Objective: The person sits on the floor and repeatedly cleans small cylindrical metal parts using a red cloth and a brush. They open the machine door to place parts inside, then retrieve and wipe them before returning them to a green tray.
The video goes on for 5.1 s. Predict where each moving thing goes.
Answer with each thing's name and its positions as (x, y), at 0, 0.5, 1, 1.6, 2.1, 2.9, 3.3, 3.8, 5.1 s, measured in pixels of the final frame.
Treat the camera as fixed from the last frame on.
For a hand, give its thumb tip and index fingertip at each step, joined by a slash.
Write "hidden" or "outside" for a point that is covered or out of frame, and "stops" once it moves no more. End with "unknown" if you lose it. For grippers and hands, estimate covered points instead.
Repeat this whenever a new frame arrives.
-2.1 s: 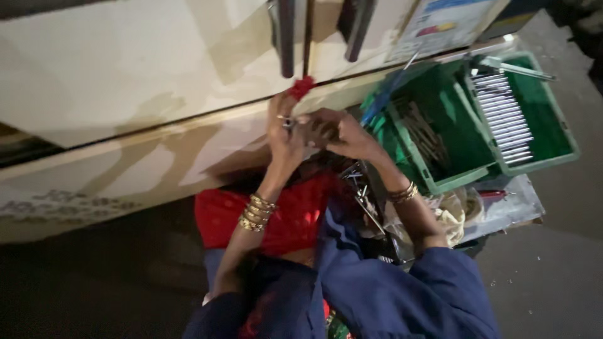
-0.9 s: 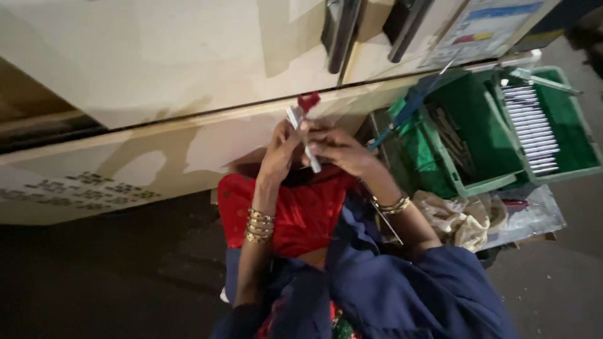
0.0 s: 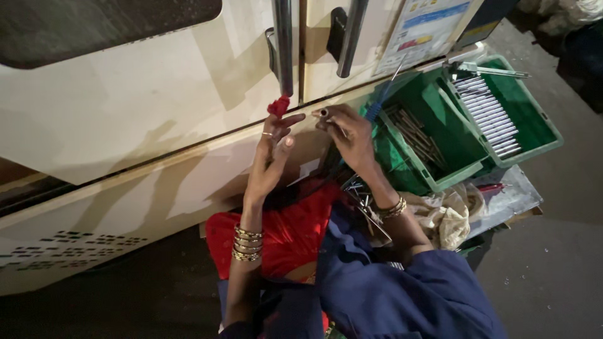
cylindrical metal rod: (324, 114) (334, 101) (393, 81) (429, 116) (424, 119) (422, 119) (421, 118) (420, 119) (416, 120)
cream sliding machine door with window: (151, 85) (151, 85) (151, 85) (159, 73) (173, 68) (185, 63) (185, 66) (190, 63) (207, 61)
left hand: (292, 137)/(285, 106) (282, 133)/(281, 105) (263, 109)/(265, 97) (310, 12)/(317, 6) (304, 15)/(306, 1) (310, 5)/outside (310, 6)/(309, 2) (310, 4)/(305, 13) (313, 3)/outside
right hand: (329, 124)/(320, 114) (340, 104)/(326, 95) (381, 86)/(389, 87) (429, 111)/(433, 115) (420, 110)/(424, 123) (417, 112)/(422, 120) (417, 112)/(422, 120) (414, 113)/(420, 121) (411, 114)/(416, 121)

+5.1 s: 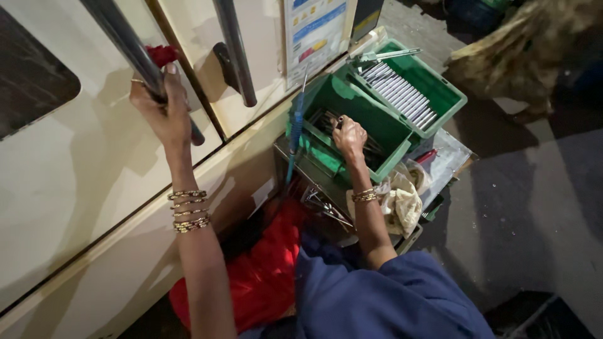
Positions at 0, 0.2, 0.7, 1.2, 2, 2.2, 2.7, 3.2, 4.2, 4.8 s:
cylindrical metal rod: (339, 123) (340, 121) (340, 121) (339, 120) (342, 120) (343, 121) (347, 118) (351, 119) hidden outside
cream sliding machine door with window: (71, 160) (64, 164) (46, 166) (39, 169) (25, 177) (20, 181) outside outside outside outside
left hand: (171, 66)/(170, 56) (169, 67)/(169, 63) (166, 65)/(166, 70) (163, 68)/(163, 66) (142, 74)/(139, 66) (133, 77)/(135, 73) (112, 86)/(107, 74) (46, 120)/(44, 111) outside outside
right hand: (332, 120)/(340, 124) (332, 120)/(341, 124) (333, 118)/(342, 123) (332, 118)/(342, 123) (335, 118)/(343, 120) (336, 119)/(344, 118) (341, 116)/(350, 115) (344, 119)/(353, 120) outside/(11, 99) outside

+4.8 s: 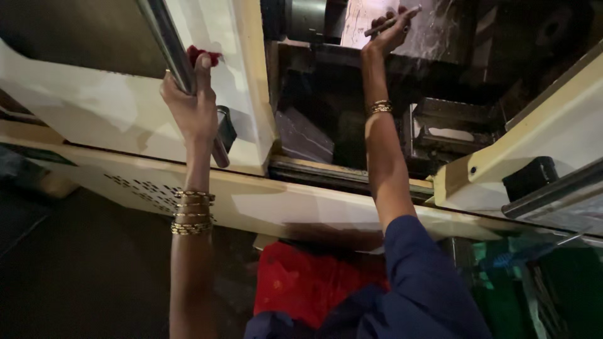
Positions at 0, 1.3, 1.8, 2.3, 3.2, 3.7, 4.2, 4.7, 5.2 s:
cylindrical metal rod: hidden hidden hidden hidden (425, 91) (427, 140) (428, 178) (429, 208) (428, 216)
cream sliding machine door with window: (118, 99) (123, 96) (140, 101) (135, 98) (179, 99) (227, 116) (236, 127) (302, 127) (351, 130)
left hand: (202, 52)/(203, 73) (207, 57)/(206, 86) (203, 56)/(205, 66) (203, 58)/(203, 61) (202, 69)/(207, 70) (223, 78)/(222, 84) (291, 102)/(282, 97) (427, 127)/(419, 112) (503, 139)/(495, 117)
right hand: (412, 9)/(401, 3) (387, 6)/(388, 7) unknown

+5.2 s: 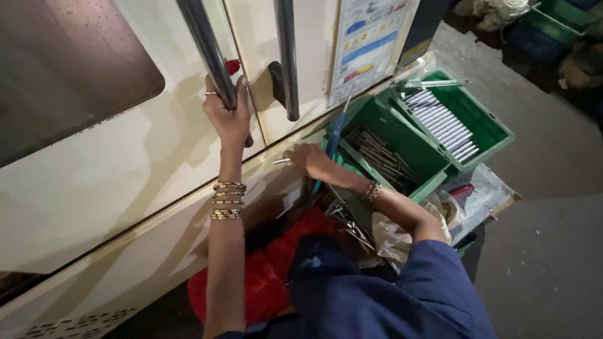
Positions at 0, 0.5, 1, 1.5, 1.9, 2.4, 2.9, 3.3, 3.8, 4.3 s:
cylindrical metal rod: (285, 161) (281, 165) (261, 174) (258, 174) (252, 171) (257, 181) (248, 172) (239, 169) (237, 174) (251, 174)
left hand: (244, 78)/(228, 67) (243, 146)/(219, 133) (264, 177)/(256, 167) (255, 179)/(244, 176) (254, 176)/(238, 160) (260, 185)/(250, 172) (245, 174)/(231, 165) (241, 170)/(219, 159) (232, 170)/(204, 167) (249, 175)/(228, 162)
right hand: (295, 162)/(292, 158) (286, 166)/(282, 161) (273, 174)/(269, 166) (266, 175)/(261, 166) (268, 170)/(263, 163) (269, 175)/(267, 172) (261, 171)/(261, 174) (254, 171)/(260, 181) (249, 177)/(259, 179) (259, 177)/(263, 167)

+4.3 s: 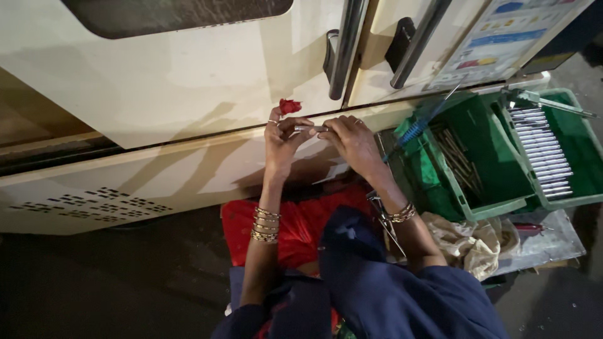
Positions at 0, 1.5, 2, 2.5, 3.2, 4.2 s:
cylindrical metal rod: (315, 129) (319, 134) (321, 129) (322, 128) (320, 134) (327, 124)
left hand: (313, 130)/(296, 110) (307, 131)/(296, 111) (315, 132)/(299, 116) (311, 133)/(299, 113) (317, 140)/(306, 120) (312, 131)/(285, 99)
right hand: (321, 136)/(329, 127) (327, 139)/(328, 125) (329, 137)/(330, 123) (331, 135)/(332, 122) (333, 135)/(331, 126) (341, 126)/(337, 129)

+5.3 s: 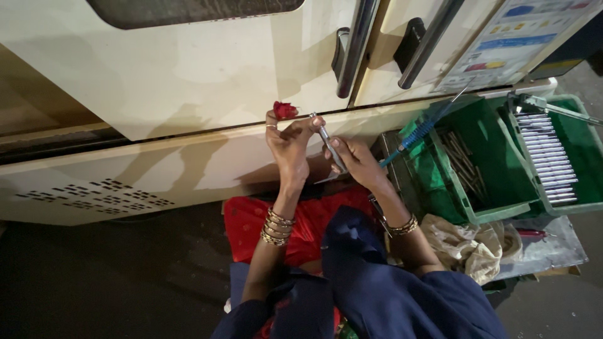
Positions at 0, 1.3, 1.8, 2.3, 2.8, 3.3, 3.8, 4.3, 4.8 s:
cylindrical metal rod: (328, 142) (336, 136) (338, 134) (338, 133) (338, 132) (330, 137) (337, 136) (333, 130) (328, 123)
left hand: (313, 120)/(291, 108) (331, 140)/(311, 109) (328, 143)/(316, 111) (326, 140)/(323, 117) (332, 138)/(314, 112) (329, 143)/(295, 101) (337, 144)/(313, 106) (325, 137)/(316, 107) (326, 132)/(303, 106)
right hand: (334, 139)/(328, 157) (347, 137)/(347, 122) (347, 135)/(345, 123) (345, 136)/(342, 121) (363, 121)/(355, 103) (342, 136)/(337, 126) (353, 135)/(348, 128) (336, 135)/(327, 114) (338, 124)/(335, 119)

